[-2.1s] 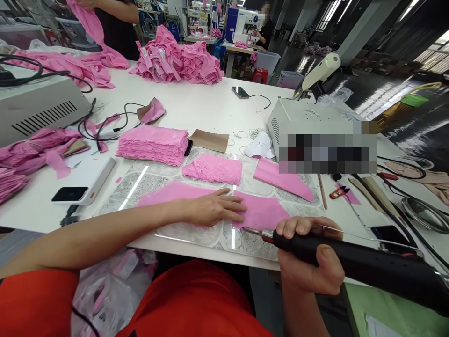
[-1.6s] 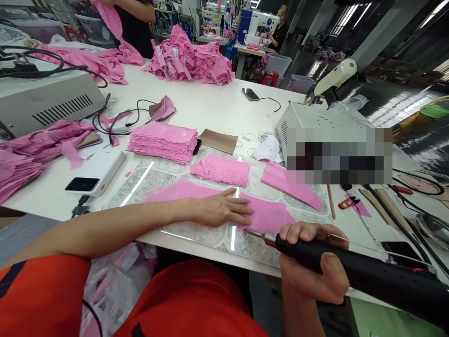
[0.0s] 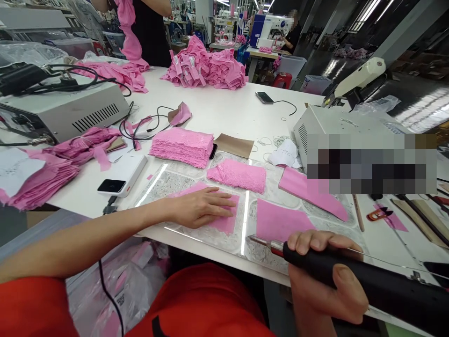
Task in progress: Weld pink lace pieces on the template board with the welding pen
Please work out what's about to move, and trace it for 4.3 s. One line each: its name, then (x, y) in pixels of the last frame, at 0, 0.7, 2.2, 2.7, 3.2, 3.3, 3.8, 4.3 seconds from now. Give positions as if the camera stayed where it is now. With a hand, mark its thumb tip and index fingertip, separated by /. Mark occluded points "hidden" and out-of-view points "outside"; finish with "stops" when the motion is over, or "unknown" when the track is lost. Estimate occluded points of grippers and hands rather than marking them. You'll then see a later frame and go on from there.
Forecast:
black welding pen with metal tip: (375, 283) (325, 266) (315, 254) (312, 254) (316, 257) (319, 259) (316, 256) (349, 271)
left hand: (218, 219)/(234, 217) (204, 225)/(220, 224) (201, 223)/(216, 222) (195, 212)/(209, 209) (193, 219)/(208, 217) (195, 219)/(210, 217) (195, 219)/(211, 215) (212, 222)/(228, 219)
right hand: (337, 265)/(332, 246) (292, 250)/(288, 233) (279, 237)/(281, 231) (277, 237)/(277, 227) (299, 250)/(301, 238) (298, 249)/(301, 237) (299, 251)/(300, 235) (302, 248)/(301, 233)

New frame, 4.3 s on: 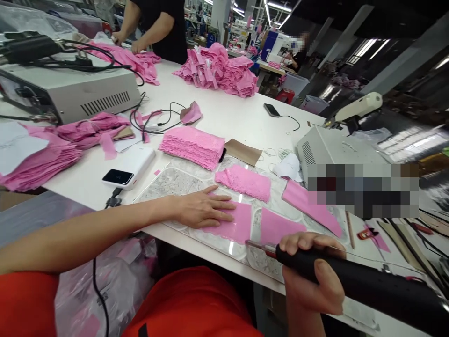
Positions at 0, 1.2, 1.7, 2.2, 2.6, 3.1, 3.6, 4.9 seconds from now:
black welding pen with metal tip: (365, 285) (255, 238) (231, 231) (229, 229) (228, 229) (226, 230) (273, 193) (265, 191)
left hand: (219, 225)/(235, 223) (166, 209)/(190, 216) (167, 212)/(191, 218) (167, 212)/(191, 217) (168, 212)/(191, 217) (169, 212)/(190, 217) (181, 219)/(197, 216) (199, 222)/(207, 212)
right hand: (317, 259)/(317, 245) (235, 227)/(236, 213) (212, 221)/(212, 209) (210, 220)/(211, 208) (208, 219)/(210, 207) (206, 220)/(209, 213) (245, 182)/(250, 179) (239, 182)/(244, 178)

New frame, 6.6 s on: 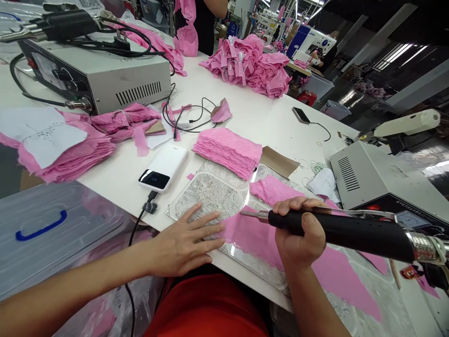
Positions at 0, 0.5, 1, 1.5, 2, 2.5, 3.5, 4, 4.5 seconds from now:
black welding pen with metal tip: (345, 231) (343, 230) (335, 234) (323, 243) (317, 241) (395, 224) (383, 227) (432, 241) (413, 239)
left hand: (209, 256)/(225, 243) (209, 257)/(224, 245) (205, 261)/(222, 250) (204, 264)/(219, 251) (205, 263)/(219, 250) (206, 246)/(225, 238) (240, 226)/(250, 220) stops
right hand: (302, 213)/(306, 208) (301, 213)/(305, 210) (293, 219)/(296, 216) (284, 226)/(286, 219) (276, 225)/(280, 222) (334, 206)/(338, 197) (333, 209)/(334, 206) (364, 215)/(366, 212) (358, 217)/(360, 213)

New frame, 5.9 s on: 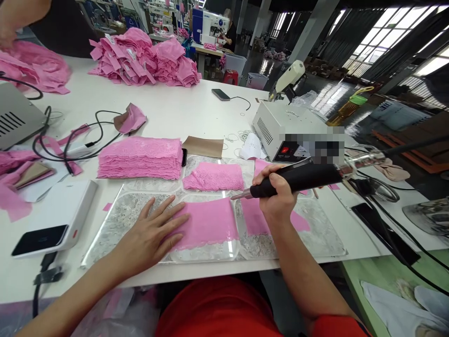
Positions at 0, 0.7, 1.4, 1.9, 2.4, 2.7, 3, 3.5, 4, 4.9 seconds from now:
black welding pen with metal tip: (304, 178) (308, 184) (317, 185) (309, 186) (327, 188) (326, 194) (321, 193) (319, 192) (350, 178) (322, 175)
right hand: (270, 175)/(273, 173) (273, 186)/(275, 181) (282, 190)/(281, 184) (276, 192)/(275, 187) (287, 192)/(286, 186) (289, 196)/(288, 189) (285, 196)/(284, 189) (281, 196)/(280, 192) (309, 178)/(308, 172) (290, 174)/(291, 168)

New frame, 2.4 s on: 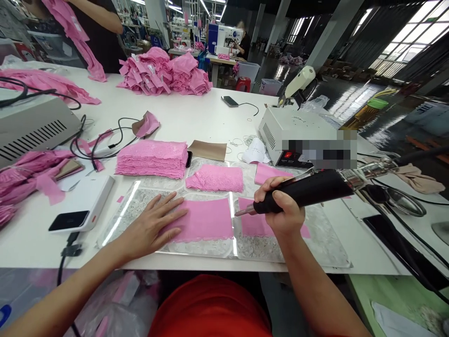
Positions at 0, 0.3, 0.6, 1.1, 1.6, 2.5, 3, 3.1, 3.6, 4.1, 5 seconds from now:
black welding pen with metal tip: (312, 190) (313, 196) (307, 195) (306, 194) (340, 183) (315, 179) (312, 178) (311, 178) (316, 175) (392, 196) (375, 191)
left hand: (177, 228)/(189, 210) (177, 230)/(189, 212) (177, 229)/(189, 213) (178, 230)/(190, 213) (194, 234)/(209, 219) (251, 234)/(252, 219) unknown
right hand: (275, 193)/(275, 187) (277, 197)/(278, 191) (273, 197)/(273, 191) (269, 197)/(270, 193) (300, 181)/(300, 176) (283, 176)/(285, 171) (281, 176)/(282, 171) (280, 176)/(282, 171) (288, 174)/(290, 169) (349, 188)/(347, 185) (335, 184)/(337, 184)

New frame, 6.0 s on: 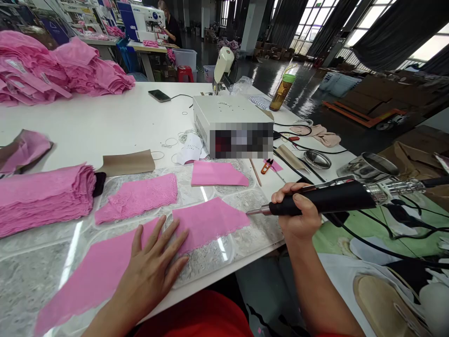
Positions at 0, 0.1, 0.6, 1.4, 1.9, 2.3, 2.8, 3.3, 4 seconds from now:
black welding pen with metal tip: (333, 198) (332, 199) (330, 200) (305, 191) (288, 185) (286, 185) (261, 182) (257, 183) (243, 183)
right hand: (296, 197)/(295, 192) (296, 197)/(294, 193) (293, 197)/(292, 193) (272, 193)/(274, 190) (258, 186)/(259, 181) (256, 186)/(258, 184) (233, 183)/(236, 180) (231, 184)/(234, 180) (218, 186)/(221, 182)

